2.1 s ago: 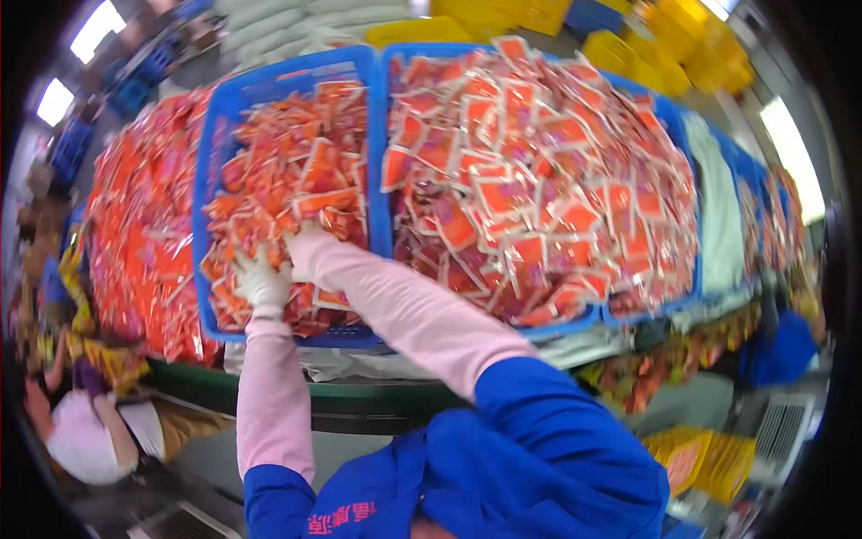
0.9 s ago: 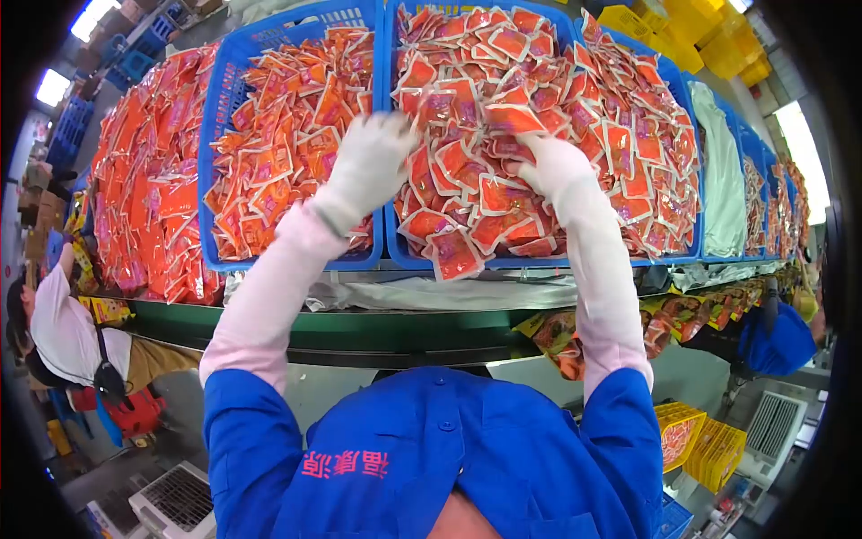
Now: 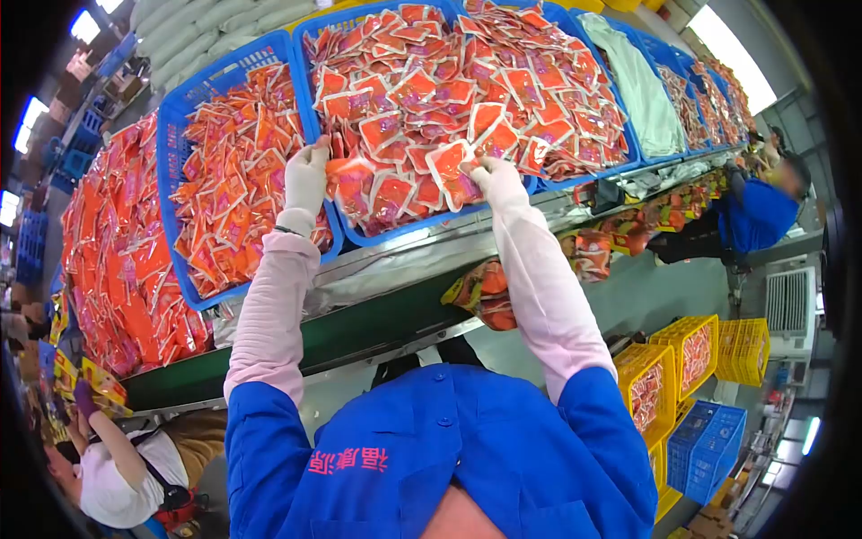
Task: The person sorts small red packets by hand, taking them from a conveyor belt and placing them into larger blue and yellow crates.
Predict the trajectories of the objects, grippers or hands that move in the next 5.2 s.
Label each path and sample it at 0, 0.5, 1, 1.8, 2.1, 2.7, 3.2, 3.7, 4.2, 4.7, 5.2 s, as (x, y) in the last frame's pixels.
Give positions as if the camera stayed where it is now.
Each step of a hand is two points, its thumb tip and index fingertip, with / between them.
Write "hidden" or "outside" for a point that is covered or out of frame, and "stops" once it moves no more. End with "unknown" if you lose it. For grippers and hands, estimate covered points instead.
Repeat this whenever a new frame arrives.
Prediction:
yellow and clear snack bag: (485, 294) (485, 294) (435, 335) (353, 319) (239, 374) stops
yellow and clear snack bag: hidden hidden (329, 336) (329, 336) (329, 336) (400, 326) (340, 339) stops
yellow and clear snack bag: hidden hidden hidden hidden hidden (500, 286) (500, 286) (500, 286) (407, 306) (366, 306) (313, 351)
small red packet: (347, 175) (418, 256) hidden hidden hidden hidden hidden hidden hidden hidden hidden
bunch of small red packets: (454, 174) (474, 191) (460, 320) hidden hidden hidden hidden hidden hidden hidden hidden
small red packet: hidden hidden hidden hidden (358, 314) (413, 344) hidden hidden hidden hidden hidden
small red packet: hidden hidden hidden hidden hidden hidden (361, 198) (386, 246) hidden hidden hidden
small orange-red packet: hidden hidden hidden hidden hidden hidden hidden hidden hidden (299, 171) (290, 203)
left hand: (331, 143)/(329, 158) (396, 233)/(405, 230) (410, 348)/(409, 336) (347, 366)/(344, 367) (294, 249)/(280, 245) (402, 364)/(401, 345) (313, 283)/(298, 270) (346, 261)/(346, 252) (394, 348)/(391, 345) (358, 349)/(352, 344) (285, 219)/(284, 218)
right hand: (462, 167)/(463, 158) (490, 203)/(484, 182) (461, 311)/(454, 308) (362, 347)/(369, 346) (372, 320)/(356, 300) (427, 334)/(417, 332) (366, 296)/(360, 286) (397, 243)/(391, 226) (410, 332)/(410, 329) (373, 346)/(377, 344) (381, 216)/(386, 195)

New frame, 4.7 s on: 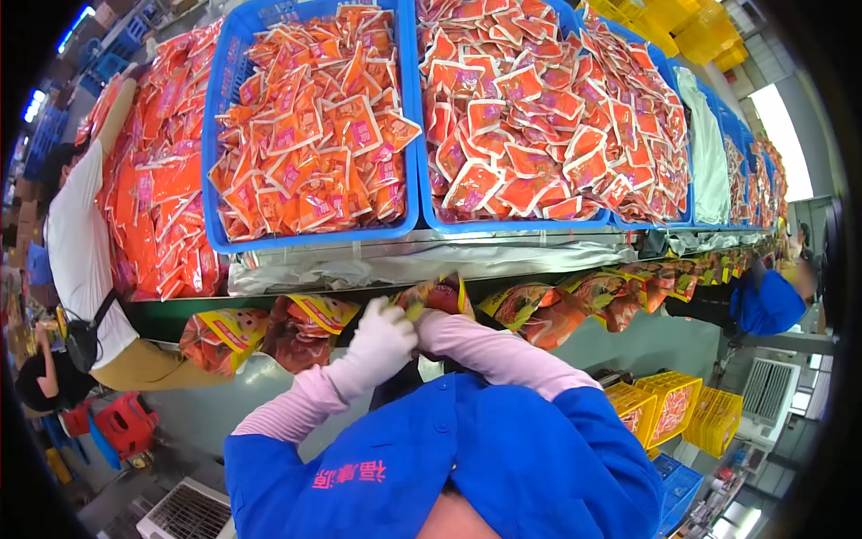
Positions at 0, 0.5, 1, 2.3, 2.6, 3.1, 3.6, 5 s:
yellow and clear snack bag: (434, 299) (402, 352) (402, 352) (402, 352) (402, 352) (402, 352) hidden hidden
yellow and clear snack bag: (535, 313) (535, 313) (489, 330) (437, 374) (437, 374) (437, 374) (437, 374) hidden
yellow and clear snack bag: hidden hidden hidden (516, 347) (472, 324) (414, 347) (414, 347) hidden
small orange-red packet: (395, 131) (379, 163) hidden hidden hidden hidden hidden hidden
small red packet: hidden (454, 198) (474, 223) hidden hidden hidden hidden hidden
small orange-red packet: hidden hidden hidden hidden hidden (402, 256) (439, 301) hidden
left hand: (411, 342)/(406, 335) (368, 180)/(366, 178) (470, 363)/(474, 341) (472, 348)/(479, 337) (423, 352)/(424, 338) (410, 261)/(403, 242) (415, 304)/(430, 294) (389, 272)/(397, 259)
right hand: (413, 335)/(415, 333) (462, 204)/(471, 184) (485, 241)/(482, 235) (531, 276)/(532, 245) (455, 349)/(454, 344) (447, 203)/(454, 194) (462, 328)/(460, 319) (486, 177)/(486, 168)

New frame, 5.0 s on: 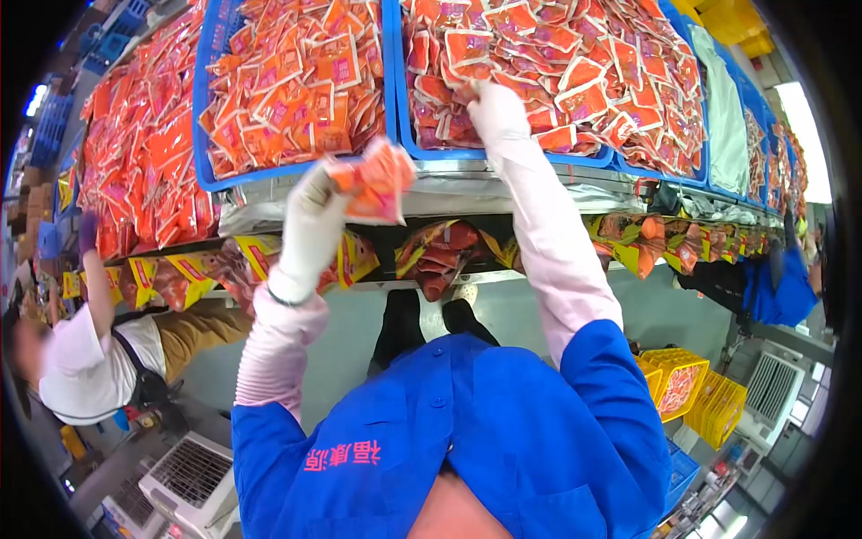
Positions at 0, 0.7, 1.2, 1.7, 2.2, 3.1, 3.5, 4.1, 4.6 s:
yellow and clear snack bag: hidden (376, 261) (315, 250) (315, 250) hidden hidden hidden hidden hidden
yellow and clear snack bag: hidden (481, 250) (481, 250) (435, 243) (385, 257) (385, 257) hidden hidden hidden
yellow and clear snack bag: hidden hidden hidden (534, 243) (534, 243) (426, 268) (408, 232) (335, 259) hidden
small red packet: hidden hidden hidden hidden (511, 87) (429, 258) hidden hidden hidden
small red packet: hidden hidden hidden hidden hidden hidden hidden (435, 123) (457, 160)
left hand: (348, 188)/(355, 173) (356, 292)/(364, 285) (390, 273)/(410, 259) (409, 285)/(411, 281) (336, 148)/(321, 150) (400, 285)/(397, 262) (370, 266)/(371, 263) (334, 142)/(319, 122) (350, 223)/(360, 212)
right hand: (469, 103)/(470, 95) (380, 279)/(382, 276) (509, 109)/(511, 111) (428, 272)/(429, 264) (495, 139)/(494, 128) (444, 252)/(437, 244) (406, 274)/(401, 272) (449, 130)/(459, 111) (471, 149)/(455, 143)

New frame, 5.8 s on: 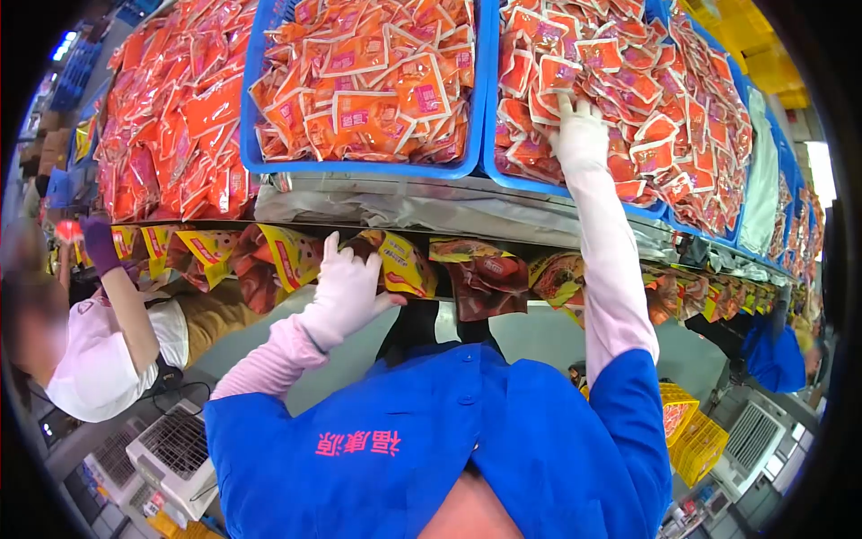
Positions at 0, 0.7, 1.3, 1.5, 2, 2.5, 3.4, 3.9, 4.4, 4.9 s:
yellow and clear snack bag: (482, 279) (482, 279) (351, 274) (319, 274) (316, 323) (316, 323) hidden hidden hidden hidden
yellow and clear snack bag: hidden (541, 290) (541, 290) (541, 290) (541, 290) (400, 258) (343, 296) hidden hidden hidden
yellow and clear snack bag: hidden hidden hidden hidden hidden hidden hidden hidden (424, 275) (375, 282)
left hand: (392, 299)/(372, 270) (433, 98)/(425, 82) (385, 314)/(368, 301) (356, 313)/(347, 308) (335, 166)/(345, 155) (424, 262)/(416, 257) (359, 228)/(377, 214) (413, 268)/(405, 264) (377, 153)/(378, 141) (337, 286)/(347, 270)
right hand: (557, 120)/(561, 104) (557, 133)/(573, 112) (355, 288)/(362, 293) (347, 276)/(353, 266) (451, 311)/(439, 289) (433, 306)/(435, 303) (414, 283)/(412, 277) (432, 283)/(430, 279) (508, 135)/(517, 121) (377, 273)/(385, 274)

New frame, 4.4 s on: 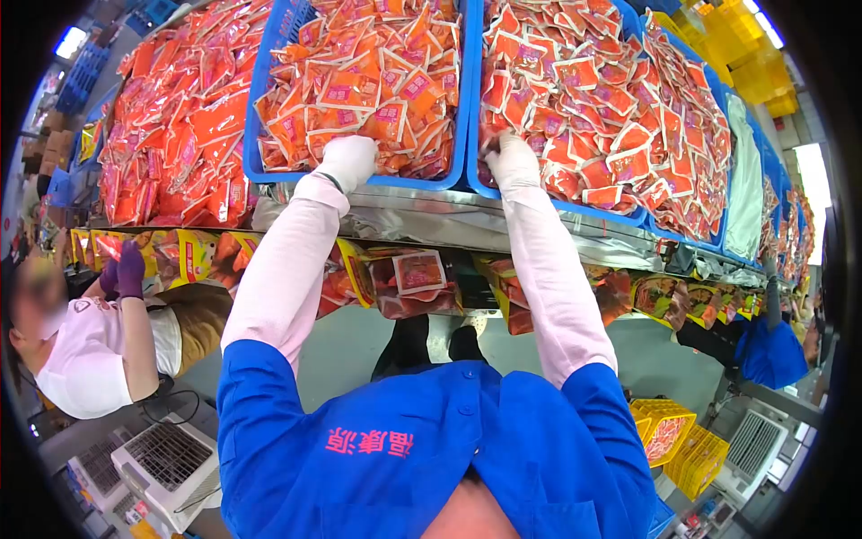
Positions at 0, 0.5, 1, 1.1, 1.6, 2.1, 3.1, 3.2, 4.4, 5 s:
yellow and clear snack bag: (411, 283) (364, 287) (337, 257) (340, 268) (321, 270) hidden hidden hidden hidden hidden
yellow and clear snack bag: hidden hidden hidden hidden hidden hidden (500, 289) (500, 289) (415, 287) (366, 280)
small red packet: hidden hidden hidden hidden (488, 157) (352, 276) hidden hidden hidden hidden
left hand: (368, 167)/(370, 156) (327, 280)/(337, 264) (376, 274)/(369, 273) (359, 272)/(350, 272) (327, 149)/(326, 141) (341, 299)/(348, 290) (322, 284)/(336, 273) (330, 288)/(331, 280) (394, 297)/(407, 289) (395, 159)/(384, 146)
right hand: (490, 150)/(499, 137) (366, 277)/(374, 279) (376, 310)/(378, 306) (415, 226)/(414, 221) (502, 159)/(506, 162) (356, 275)/(359, 264) (503, 154)/(504, 142) (508, 148)/(512, 148) (435, 258)/(439, 253) (456, 284)/(457, 279)

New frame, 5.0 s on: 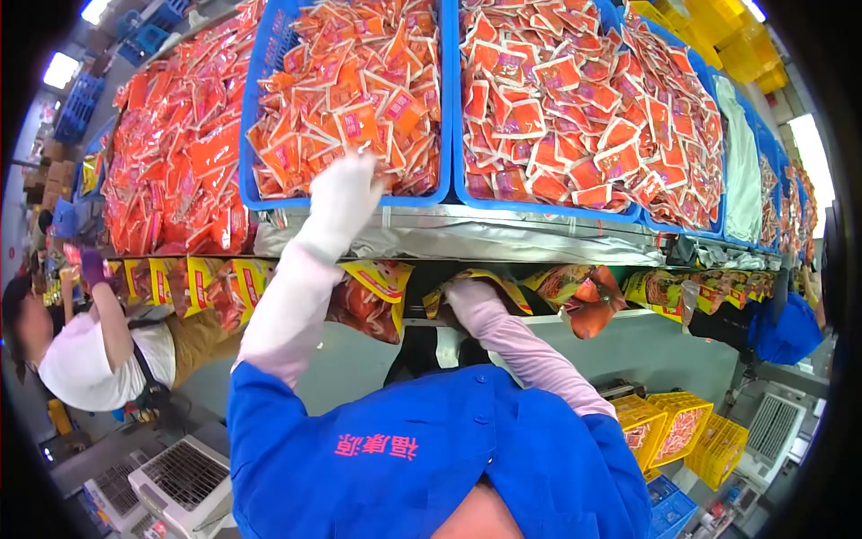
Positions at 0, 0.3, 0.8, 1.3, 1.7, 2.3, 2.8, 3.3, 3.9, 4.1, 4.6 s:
yellow and clear snack bag: (478, 292) (459, 289) (426, 304) (383, 304) (383, 304) (383, 304) hidden hidden hidden hidden hidden
yellow and clear snack bag: (579, 296) (579, 296) (579, 296) (499, 286) (488, 283) (438, 290) (432, 304) (432, 304) hidden hidden hidden
yellow and clear snack bag: hidden hidden hidden (623, 296) (623, 296) (623, 296) (623, 296) (572, 303) (498, 289) (461, 286) (433, 292)
left hand: (381, 180)/(370, 169) (354, 142)/(355, 129) (407, 308)/(401, 303) (391, 139)/(368, 135) (457, 304)/(478, 297) (434, 316)/(427, 315) (379, 154)/(374, 144) (527, 321)/(533, 310) (470, 295)/(465, 287) (460, 276)/(460, 272) (396, 154)/(390, 135)
right hand: (454, 296)/(455, 291) (434, 294)/(436, 291) (500, 172)/(507, 169) (473, 305)/(471, 303) (466, 299)/(466, 299) (540, 170)/(546, 171) (584, 310)/(590, 305) (531, 357)/(530, 336) (473, 343)/(473, 340) (452, 345)/(454, 342) (602, 217)/(599, 208)

